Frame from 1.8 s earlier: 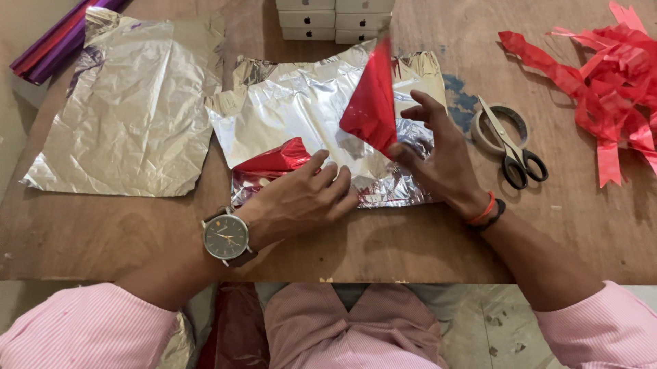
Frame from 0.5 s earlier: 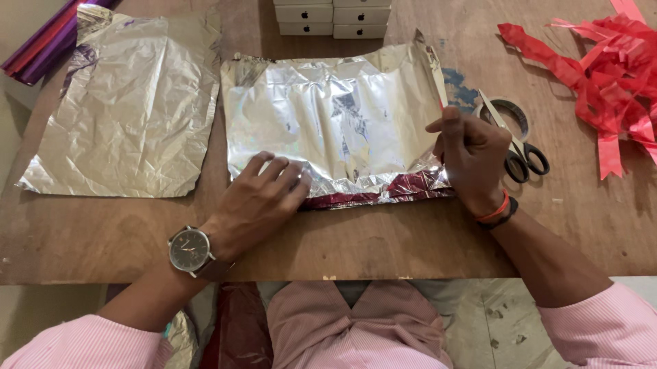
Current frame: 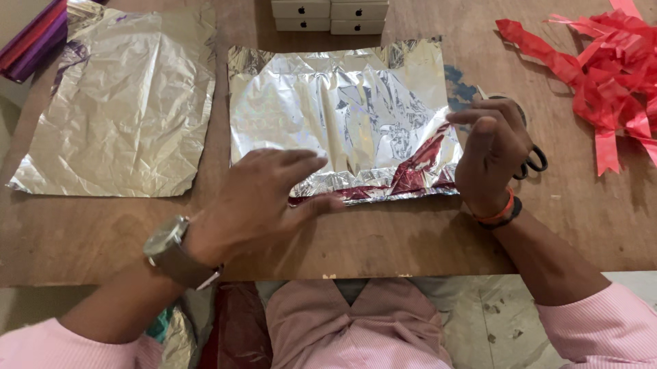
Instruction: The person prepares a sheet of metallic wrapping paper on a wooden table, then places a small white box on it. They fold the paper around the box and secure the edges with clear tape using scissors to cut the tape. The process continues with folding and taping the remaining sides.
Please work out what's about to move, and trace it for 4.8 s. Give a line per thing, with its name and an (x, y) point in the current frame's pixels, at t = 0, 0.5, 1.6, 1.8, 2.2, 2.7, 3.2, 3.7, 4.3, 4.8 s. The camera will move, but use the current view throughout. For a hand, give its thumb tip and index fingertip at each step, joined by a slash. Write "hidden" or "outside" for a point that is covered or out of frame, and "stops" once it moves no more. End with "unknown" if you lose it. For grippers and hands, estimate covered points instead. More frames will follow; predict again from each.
silver foil sheet with teal back: (125, 106) (125, 106) (125, 106) (125, 106) (125, 106) (119, 107) (111, 107) (128, 85) (325, 111) (342, 114)
silver foil sheet with red back: (341, 125) (340, 123) (333, 112) (337, 114) (345, 124) (346, 124) (345, 123) hidden hidden hidden
left hand: (332, 208)/(321, 163) (336, 162)/(318, 112) (334, 170)/(313, 109) (340, 174)/(314, 113) (313, 121)/(288, 87) (242, 91)/(217, 65) (213, 103)/(195, 97) (210, 50)/(210, 45) (360, 175)/(367, 163) (376, 190)/(382, 169)
right hand: (482, 114)/(455, 112) (421, 135)/(418, 137) (332, 165)/(341, 115) (370, 167)/(383, 116) (370, 172)/(385, 123) stops

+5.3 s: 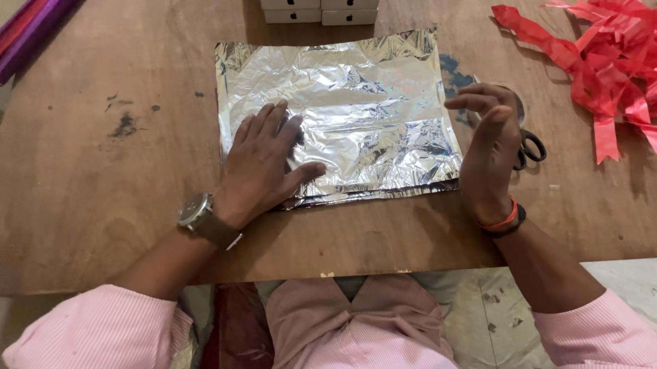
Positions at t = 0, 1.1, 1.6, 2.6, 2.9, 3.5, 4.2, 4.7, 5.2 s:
silver foil sheet with teal back: (337, 118) (328, 123) (330, 123) (331, 124) (300, 135) (134, 148) (121, 136) (111, 122) (94, 121)
stack of foil wrapping sheets: (337, 123) (337, 123) (337, 123) (335, 126) (302, 138) (133, 151) (119, 139) (108, 124) (93, 123)
left hand: (322, 167)/(298, 116) (307, 129)/(285, 75) (263, 90)/(238, 47) (249, 76)/(235, 75) (200, 92)/(195, 86) (20, 177)/(30, 170) (9, 187)/outside (218, 159)/(184, 118) (202, 143)/(187, 123)
right hand: (501, 108)/(452, 103) (368, 139)/(386, 89) (371, 138)/(388, 91) (384, 126)/(401, 74) (431, 84)/(439, 55) (409, 96)/(412, 81) (401, 102)/(401, 98) (397, 107)/(398, 102) (397, 111)/(398, 104)

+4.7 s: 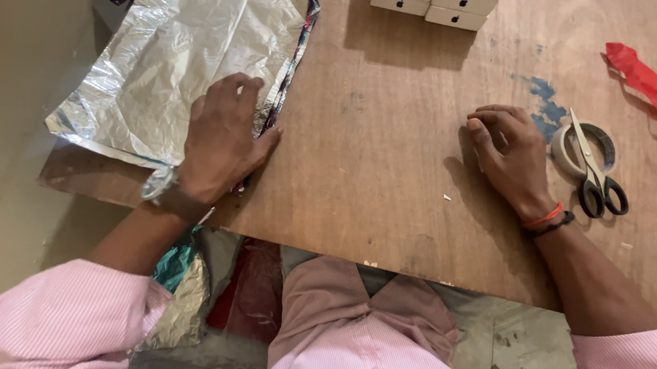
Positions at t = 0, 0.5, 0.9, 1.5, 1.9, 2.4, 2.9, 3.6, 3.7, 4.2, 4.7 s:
silver foil sheet with teal back: (190, 72) (173, 67) (181, 71) (181, 71) (181, 71) (181, 71) (181, 71) (185, 79) (184, 75) (195, 55) (294, 4)
silver foil sheet with red back: hidden hidden hidden hidden hidden hidden hidden hidden hidden (157, 122) (161, 71)
stack of foil wrapping sheets: (190, 74) (174, 69) (179, 73) stops
left hand: (280, 131)/(260, 84) (268, 112)/(259, 89) (353, 143)/(347, 107) (371, 158)/(363, 130) (225, 129)/(203, 111) (222, 134)/(203, 114) (204, 123)/(195, 105) (187, 118)/(169, 101) (210, 132)/(196, 123) (265, 160)/(234, 114) (264, 161)/(231, 118)
right hand: (473, 123)/(475, 117) (472, 127)/(474, 120) (543, 105)/(562, 92) (549, 135)/(601, 91) (450, 199)/(449, 159) (479, 171)/(479, 161) (309, 110)/(311, 98) (231, 149)/(233, 138) (229, 132)/(229, 125) (239, 41)/(242, 42) (381, 55)/(376, 46)

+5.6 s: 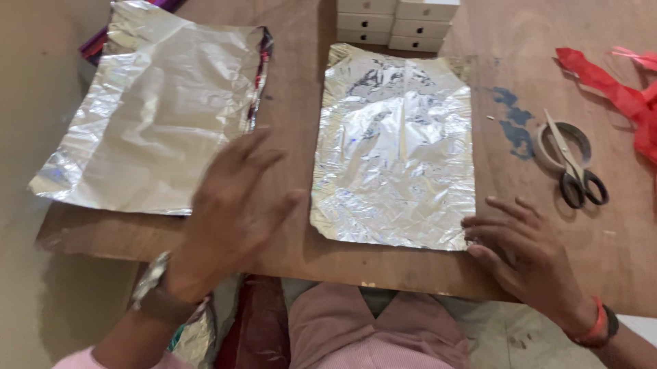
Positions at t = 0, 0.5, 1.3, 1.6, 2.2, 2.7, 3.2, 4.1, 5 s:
left hand: (298, 198)/(279, 154) (389, 189)/(384, 155) (391, 205)/(374, 136) (389, 208)/(368, 133) (389, 209)/(365, 130) (388, 208)/(365, 133) (392, 204)/(366, 130) stops
right hand: (477, 245)/(475, 233) (372, 160)/(369, 116) (410, 100)/(416, 62) (392, 113)/(414, 56) (409, 210)/(425, 149) (375, 149)/(362, 107) (325, 82)/(330, 47) (336, 55)/(341, 44) (340, 36)/(344, 30)

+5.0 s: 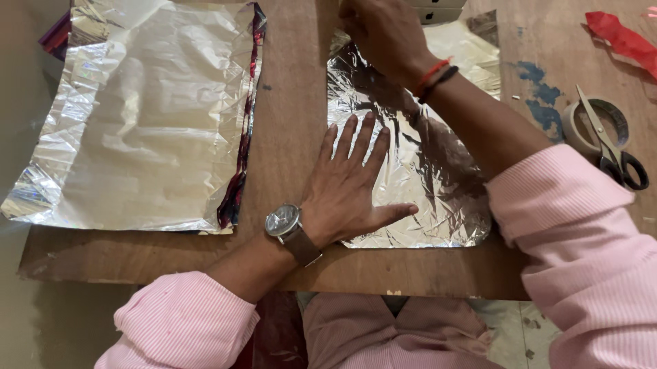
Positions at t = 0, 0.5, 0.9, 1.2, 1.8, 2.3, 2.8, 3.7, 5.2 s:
left hand: (413, 210)/(381, 126) (412, 211)/(380, 128) (411, 213)/(381, 128) (411, 212)/(379, 127) (411, 211)/(380, 125) (406, 214)/(375, 130) (403, 215)/(378, 126) (425, 233)/(437, 171) (420, 221)/(418, 156)
right hand: (343, 23)/(348, 15) (338, 97)/(342, 82) (334, 80)/(332, 47) (331, 74)/(332, 39) (383, 124)/(376, 79) (418, 191)/(412, 129) (436, 233)/(430, 164) (436, 232)/(433, 165) (434, 106)/(440, 58)

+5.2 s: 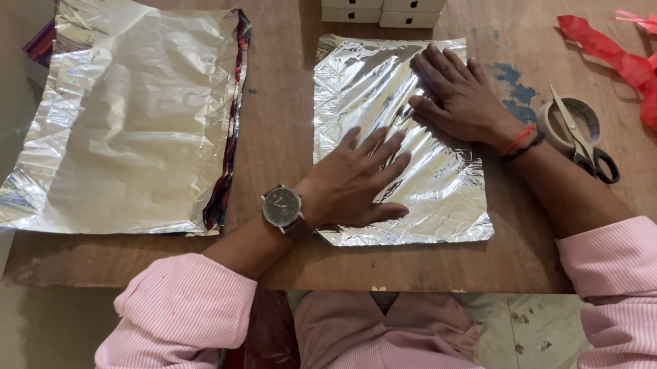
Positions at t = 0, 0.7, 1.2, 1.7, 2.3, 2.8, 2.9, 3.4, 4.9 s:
white iPhone box with blue phone picture: hidden hidden hidden (419, 15) (419, 123) (404, 132) (403, 133) (400, 137) (398, 144)
left hand: (406, 213)/(402, 150) (410, 206)/(400, 132) (409, 206)/(400, 135) (411, 213)/(402, 137) (383, 125)/(369, 94) (383, 145)/(362, 90) (377, 140)/(354, 87) (367, 180)/(350, 82) (365, 181)/(362, 102)

